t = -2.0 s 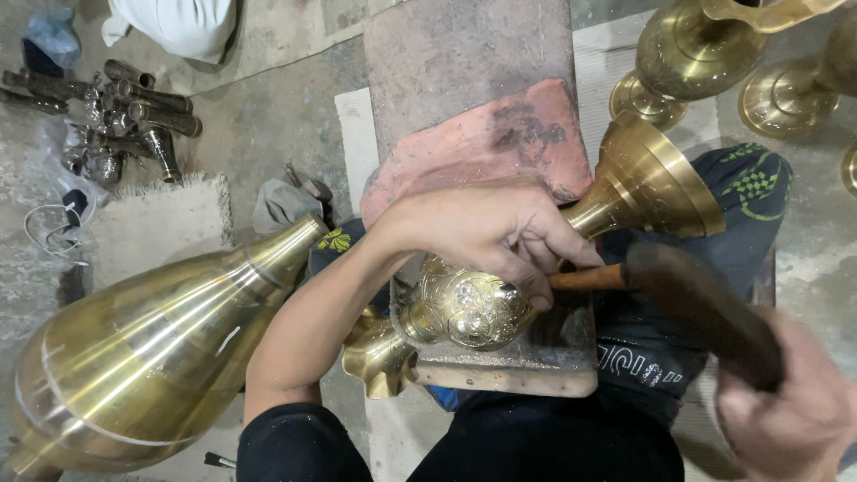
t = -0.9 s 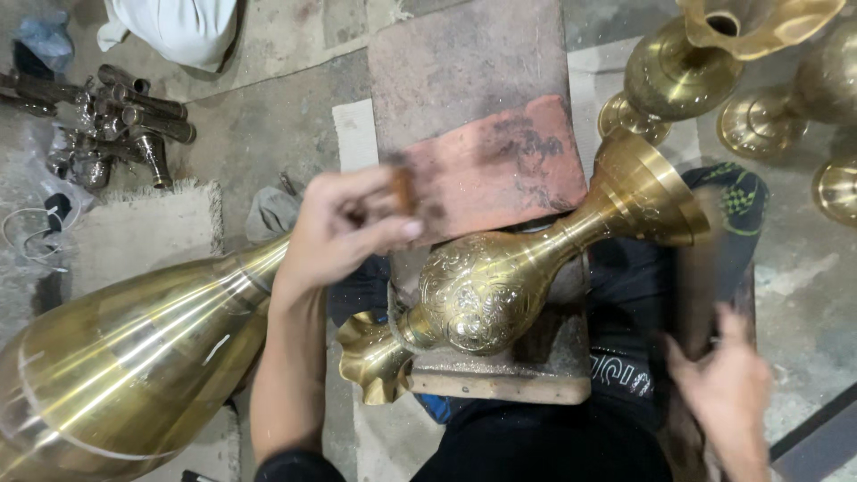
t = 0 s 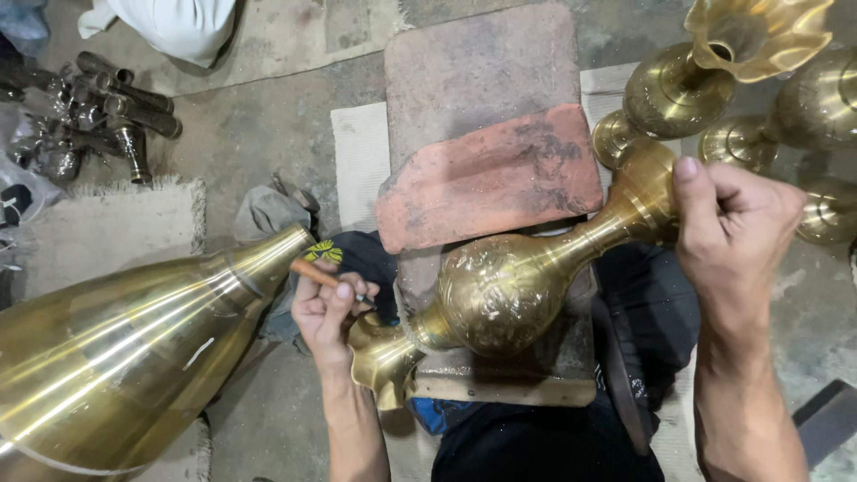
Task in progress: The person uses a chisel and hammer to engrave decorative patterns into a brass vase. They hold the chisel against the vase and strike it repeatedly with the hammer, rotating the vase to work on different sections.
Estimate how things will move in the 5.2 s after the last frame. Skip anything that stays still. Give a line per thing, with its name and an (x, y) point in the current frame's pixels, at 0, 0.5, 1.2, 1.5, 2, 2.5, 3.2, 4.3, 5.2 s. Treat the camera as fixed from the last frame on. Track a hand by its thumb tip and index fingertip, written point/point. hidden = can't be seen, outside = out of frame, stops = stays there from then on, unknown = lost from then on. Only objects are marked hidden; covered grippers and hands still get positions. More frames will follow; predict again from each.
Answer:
engraved brass vase with fluted rim: (525, 278) (525, 277) (518, 263) stops
chisel with orange handle: (325, 280) (326, 302) (355, 274) (465, 265) (547, 290) (546, 303) (554, 324) (557, 320) (555, 313)
dark wooden bat hammer: (619, 368) (619, 368) (619, 368) (606, 352) (729, 319) (681, 368) (659, 360) (671, 353) (759, 376)
left hand: (346, 286)/(335, 267) (348, 309)/(334, 288) (380, 291)/(370, 261) (472, 301)/(481, 255) (542, 312)/(572, 263) (533, 329)/(579, 280) (530, 346)/(585, 311) (537, 343)/(590, 303) (532, 333)/(584, 296)
right hand: (683, 154)/(695, 215) (741, 209)/(713, 240) (692, 273)/(695, 263) (589, 357)/(615, 326) (683, 375)/(709, 346) (634, 392)/(656, 376) (657, 382)/(681, 368) (684, 384)/(703, 368) (712, 384)/(719, 355)

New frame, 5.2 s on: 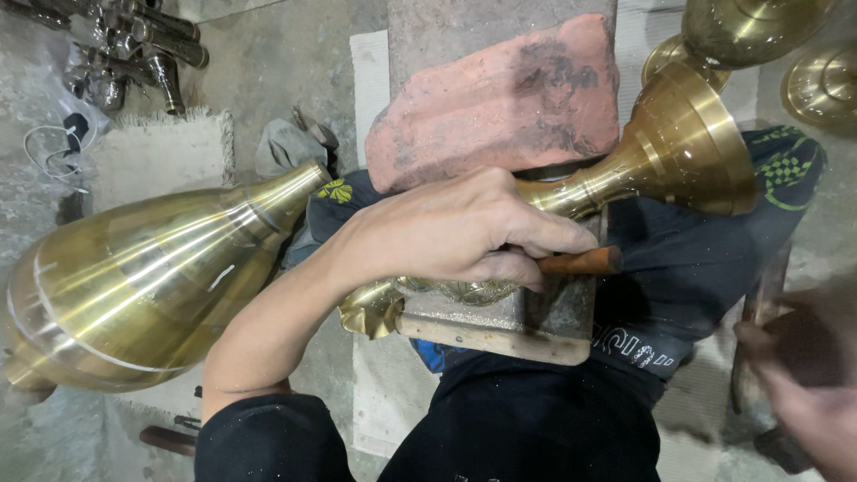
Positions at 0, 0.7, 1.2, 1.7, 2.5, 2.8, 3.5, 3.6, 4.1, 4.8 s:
chisel with orange handle: (565, 264) (564, 255) (561, 252) (558, 251) (553, 248) (551, 244) (551, 245) (553, 243) (554, 242) (365, 194)
dark wooden bat hammer: (810, 351) (834, 336) (806, 286) (786, 290) (845, 271) outside (832, 226) outside outside outside
left hand: (538, 283)/(601, 247) (537, 277)/(596, 237) (542, 277)/(592, 234) (537, 275)/(579, 231) (534, 267)/(569, 222) (531, 267)/(565, 223) (535, 266)/(566, 218) (534, 267)/(565, 219) (532, 267)/(563, 218) (395, 211)/(379, 197)
right hand: (753, 354)/(768, 324) (771, 336)/(800, 301) (771, 335)/(791, 303) (782, 341)/(788, 298) (793, 324)/(809, 316) (807, 313)/(827, 318) (798, 308)/(819, 318) (799, 306)/(821, 316) (797, 300)/(823, 310) (839, 273)/(856, 293)

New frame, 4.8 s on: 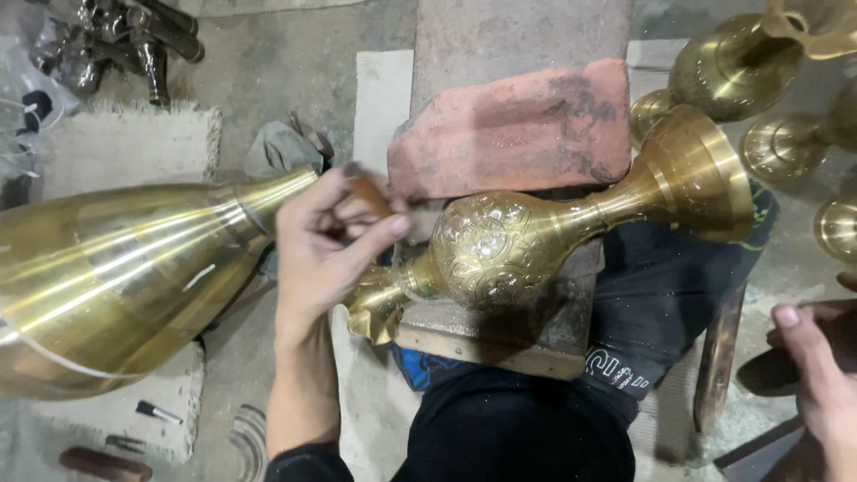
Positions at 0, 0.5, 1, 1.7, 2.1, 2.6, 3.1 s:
engraved brass vase with fluted rim: (533, 238) (533, 238) (531, 238) (539, 249) (537, 259) (529, 247) (531, 244)
chisel with orange handle: (375, 204) (306, 232) (305, 221) (338, 231) (321, 258) (305, 231) (292, 272)
dark wooden bat hammer: (803, 359) (683, 323) (640, 340) (622, 363) stops
left hand: (402, 223)/(388, 208) (331, 238)/(312, 222) (329, 224)/(311, 210) (360, 233)/(344, 221) (345, 261)/(327, 247) (320, 233)/(310, 220) (310, 276)/(297, 256)
right hand: (779, 313)/(791, 332) (650, 325)/(688, 311) (641, 310)/(670, 290) (744, 155)/(736, 217) (754, 189)/(735, 242) (695, 164)/(696, 219) (769, 226)/(703, 246)

